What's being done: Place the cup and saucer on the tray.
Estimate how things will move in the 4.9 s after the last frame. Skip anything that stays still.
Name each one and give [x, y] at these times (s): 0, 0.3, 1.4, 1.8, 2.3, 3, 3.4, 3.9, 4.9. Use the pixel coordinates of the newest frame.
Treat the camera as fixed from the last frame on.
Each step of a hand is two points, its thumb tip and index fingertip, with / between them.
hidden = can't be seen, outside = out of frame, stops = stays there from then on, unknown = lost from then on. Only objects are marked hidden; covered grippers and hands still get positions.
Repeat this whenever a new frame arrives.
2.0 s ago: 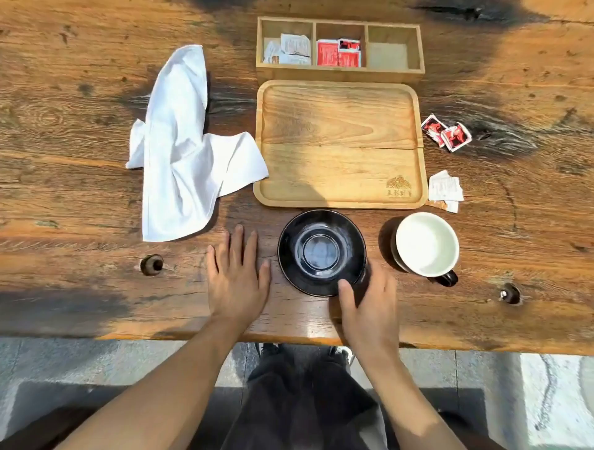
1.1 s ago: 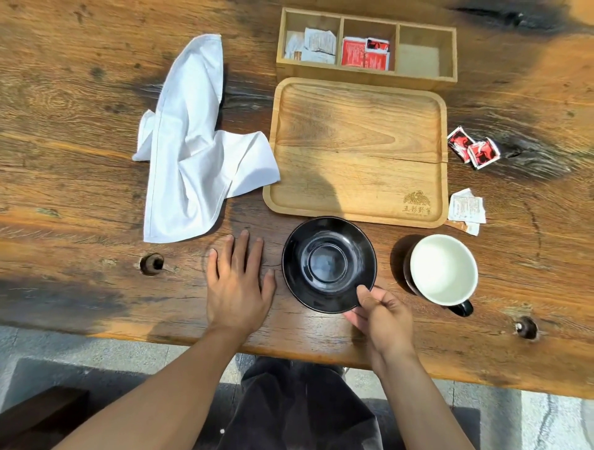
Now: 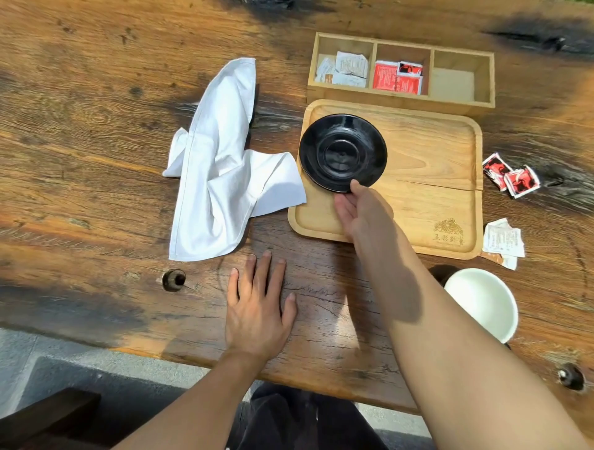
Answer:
black cup with white interior: [480, 305] [480, 305] [469, 304] [471, 308] [436, 283] [350, 141] stops
right hand: [345, 182]/[348, 187] [349, 185]/[347, 185] [490, 339]/[489, 342] [472, 352]/[473, 361] [430, 325]/[430, 329] [352, 168]/[358, 182] [355, 166]/[359, 181] [350, 168]/[360, 183] [287, 147]/[300, 145]

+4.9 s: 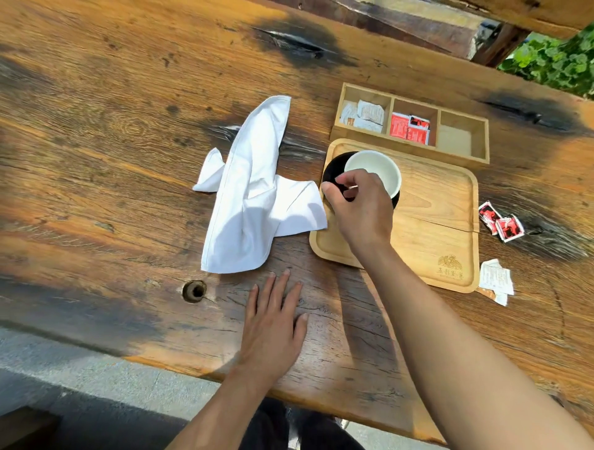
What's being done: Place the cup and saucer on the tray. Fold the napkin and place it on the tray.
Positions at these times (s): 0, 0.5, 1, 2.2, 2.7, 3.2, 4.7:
white cloth napkin: [252, 193] [252, 193] [255, 196] [237, 189] [268, 120] [471, 62] [381, 286]
left hand: [301, 310]/[297, 280] [243, 258]/[224, 236] [217, 245]/[213, 257] [115, 209]/[122, 228] [3, 59]/[19, 113] outside [260, 257]/[257, 280]
right hand: [325, 179]/[335, 179] [301, 160]/[311, 142] [286, 122]/[302, 99] [328, 96]/[329, 97] [508, 3]/[499, 11] outside [549, 355]/[540, 369]

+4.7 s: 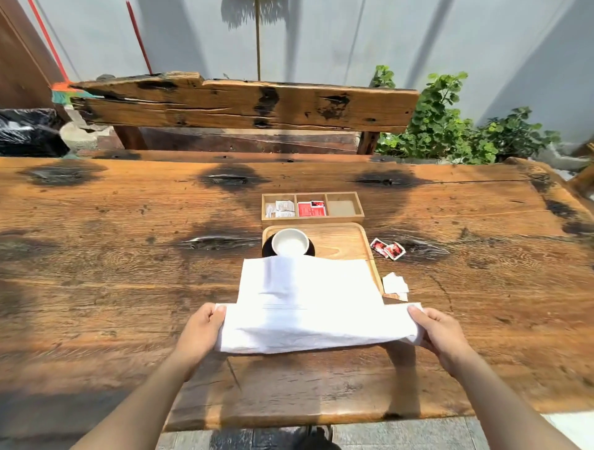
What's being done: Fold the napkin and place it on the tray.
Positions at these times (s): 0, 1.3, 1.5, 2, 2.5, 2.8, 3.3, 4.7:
white cloth napkin: [311, 308] [297, 330] [296, 330] [296, 326] [296, 326] [298, 320] [288, 294] [304, 262]
left hand: [222, 306]/[224, 322] [218, 296]/[220, 306] [218, 296]/[219, 306] [224, 290]/[225, 297] [220, 291]/[222, 299] [218, 286]/[219, 299] [219, 242]/[221, 248] [263, 273]/[265, 273]
right hand: [407, 311]/[406, 321] [365, 288]/[367, 295] [362, 286]/[367, 291] [358, 285]/[366, 292] [359, 282]/[363, 291] [367, 280]/[366, 285] [364, 292]/[366, 294] [339, 314]/[348, 317]

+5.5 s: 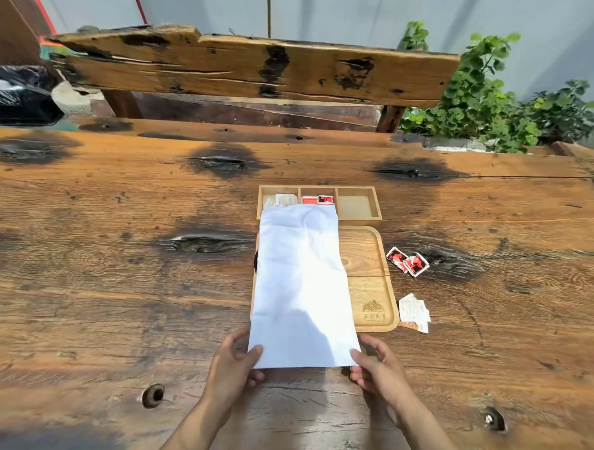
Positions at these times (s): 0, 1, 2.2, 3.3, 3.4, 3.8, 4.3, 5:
white cloth napkin: [302, 288] [301, 294] [317, 387] [312, 379] [311, 378] [316, 356] [329, 296] [316, 346]
left hand: [261, 346]/[253, 328] [248, 332]/[248, 342] [271, 333]/[272, 343] [268, 328]/[261, 329] [266, 327]/[259, 329] [270, 314]/[265, 326] [277, 289]/[276, 299] [272, 337]/[277, 346]
right hand: [350, 356]/[355, 340] [374, 338]/[377, 350] [365, 350]/[367, 354] [351, 336]/[369, 344] [352, 335]/[369, 341] [366, 323]/[372, 328] [385, 300]/[386, 308] [358, 341]/[364, 354]

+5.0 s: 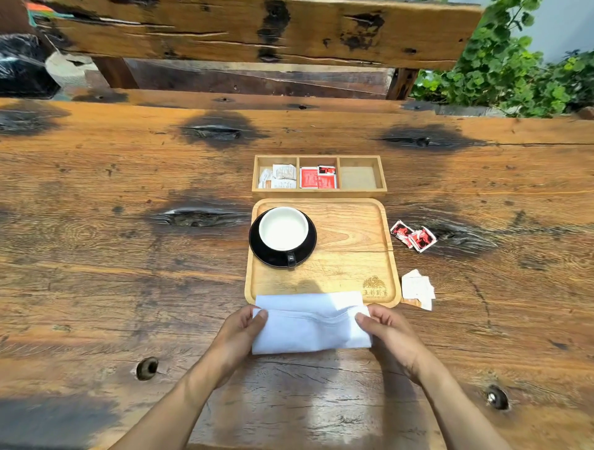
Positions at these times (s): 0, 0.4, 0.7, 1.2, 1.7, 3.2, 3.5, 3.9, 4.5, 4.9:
white cloth napkin: [311, 323] [311, 347] [309, 347] [309, 349] [304, 351] [331, 310] [333, 306] [337, 308] [338, 344] [337, 344]
left hand: [265, 312]/[271, 322] [264, 318]/[262, 334] [264, 321]/[260, 334] [263, 325]/[254, 325] [263, 321]/[260, 328] [293, 329]/[303, 319] [314, 359]/[314, 329] [318, 342]/[322, 331] [320, 332]/[317, 342] [317, 318]/[309, 333]
right hand: [355, 318]/[360, 331] [354, 325]/[367, 339] [350, 320]/[357, 331] [351, 321]/[365, 316] [343, 337]/[355, 334] [349, 346]/[350, 321] [345, 357]/[344, 329] [354, 348]/[353, 337] [353, 344]/[351, 347] [353, 324]/[361, 341]

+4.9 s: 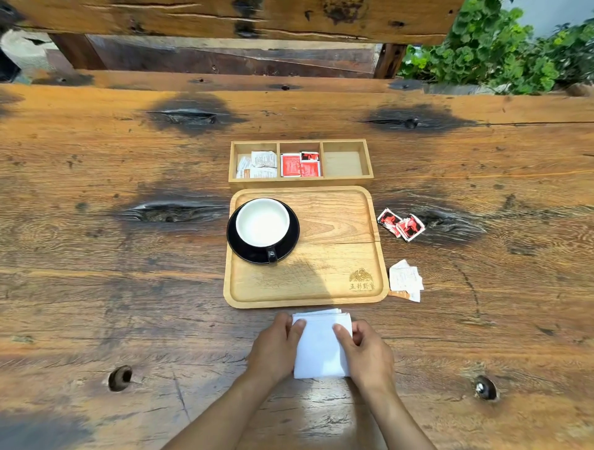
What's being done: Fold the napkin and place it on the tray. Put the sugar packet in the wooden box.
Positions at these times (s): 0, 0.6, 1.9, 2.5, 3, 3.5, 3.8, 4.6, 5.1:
white cloth napkin: [322, 344] [320, 343] [319, 315] [345, 213] [336, 214] stops
left hand: [301, 317]/[293, 333] [297, 321]/[286, 326] [265, 299]/[276, 305] [277, 351]/[264, 324] [277, 352]/[263, 323] [277, 353]/[264, 323] [278, 352]/[265, 322] [404, 298]/[408, 271] [400, 282]/[420, 265]
right hand: [338, 322]/[347, 339] [333, 316]/[344, 333] [347, 320]/[345, 308] [356, 233]/[362, 227] [343, 225]/[356, 228] [367, 241]/[370, 237] [395, 247]/[394, 241] [425, 237]/[401, 216] [414, 230]/[377, 208]

